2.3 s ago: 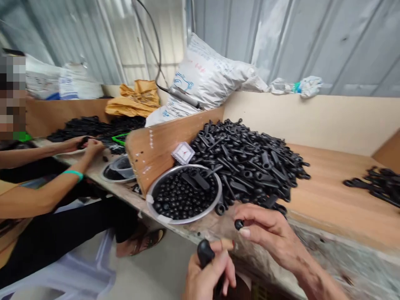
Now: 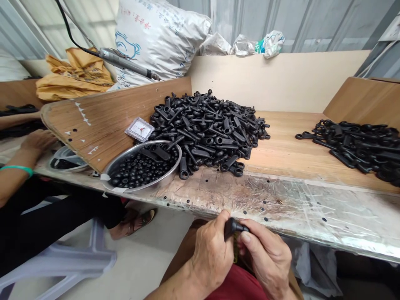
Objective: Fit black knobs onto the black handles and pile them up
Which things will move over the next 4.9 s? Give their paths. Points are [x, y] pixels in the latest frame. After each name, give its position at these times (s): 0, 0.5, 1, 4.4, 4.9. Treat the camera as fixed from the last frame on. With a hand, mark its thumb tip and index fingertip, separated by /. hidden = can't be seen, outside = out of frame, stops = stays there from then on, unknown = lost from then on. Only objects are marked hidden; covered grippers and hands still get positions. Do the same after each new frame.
black plastic crank handle: [229, 231] [248, 213] hidden hidden hidden
black plastic crank handle: hidden hidden hidden [171, 192] [160, 197]
left hand: [227, 229]/[231, 216] [235, 213]/[242, 211] [244, 214]/[251, 219] [178, 194]/[184, 199] unknown
right hand: [241, 234]/[233, 226] [265, 183]/[258, 178] [245, 182]/[237, 173] [166, 164]/[164, 170] [140, 173]/[137, 179]

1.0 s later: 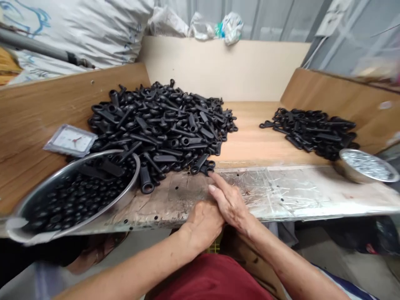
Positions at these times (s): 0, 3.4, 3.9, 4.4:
black plastic crank handle: hidden [129, 216] [112, 227] [91, 242]
left hand: [217, 215]/[224, 217] [137, 218]/[147, 220] unknown
right hand: [213, 186]/[206, 176] [107, 192]/[107, 199] [81, 202]/[77, 210] [95, 193]/[84, 199]

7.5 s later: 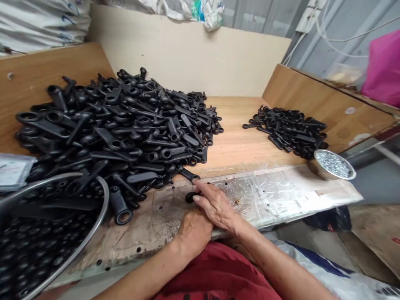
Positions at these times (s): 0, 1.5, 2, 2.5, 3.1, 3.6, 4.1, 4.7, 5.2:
black plastic crank handle: [194, 197] [194, 197] [194, 203] [93, 278] outside [79, 285] [169, 240] [163, 237] [174, 221]
small black knob: hidden hidden hidden hidden hidden [93, 245] [184, 231] [199, 208] [194, 211]
left hand: [205, 220]/[213, 218] [196, 207]/[198, 192] [195, 205]/[196, 198] [85, 264]/[103, 259] outside [95, 264]/[105, 247] [182, 224]/[185, 213] [170, 223]/[179, 213] [184, 220]/[181, 196]
right hand: [197, 198]/[190, 185] [269, 124]/[270, 126] [234, 178]/[233, 181] [108, 223]/[108, 227] [23, 273]/[33, 271] [101, 249]/[71, 239] [185, 239]/[172, 231] [199, 216]/[196, 205] [193, 216]/[188, 208]

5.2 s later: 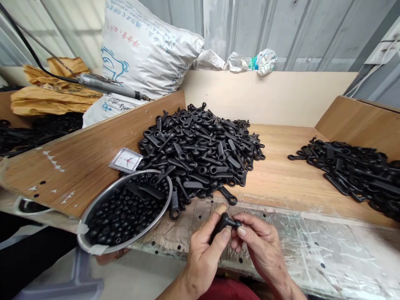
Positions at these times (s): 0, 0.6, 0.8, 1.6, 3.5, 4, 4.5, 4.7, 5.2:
black plastic crank handle: [220, 227] [226, 228] [231, 224] [252, 265] [324, 163] hidden hidden hidden hidden
black plastic crank handle: [227, 195] [227, 195] [227, 195] [227, 195] [227, 195] [228, 195] [240, 213] [230, 217] [178, 244]
left hand: [229, 230]/[227, 208] [225, 231]/[224, 206] [228, 230]/[231, 209] [240, 244]/[246, 255] unknown
right hand: [238, 230]/[233, 221] [235, 226]/[229, 225] [238, 220]/[233, 224] [235, 212]/[231, 198] [315, 165]/[314, 169] [237, 198]/[237, 198] [243, 208]/[247, 217] [223, 204]/[234, 220] [147, 216]/[144, 221]

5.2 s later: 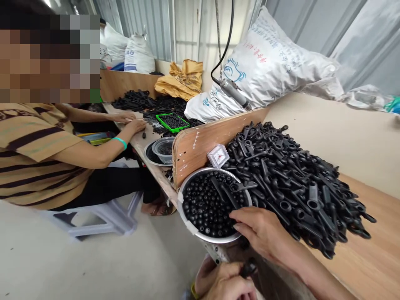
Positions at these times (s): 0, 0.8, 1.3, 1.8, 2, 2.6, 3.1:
black plastic crank handle: [246, 270] [256, 266] outside outside outside outside outside
small black knob: hidden [299, 265] outside outside outside outside outside
left hand: [245, 286]/outside [272, 271]/[277, 278] outside outside outside outside outside
right hand: [240, 224]/[232, 225] [302, 267]/[288, 260] outside outside outside outside outside

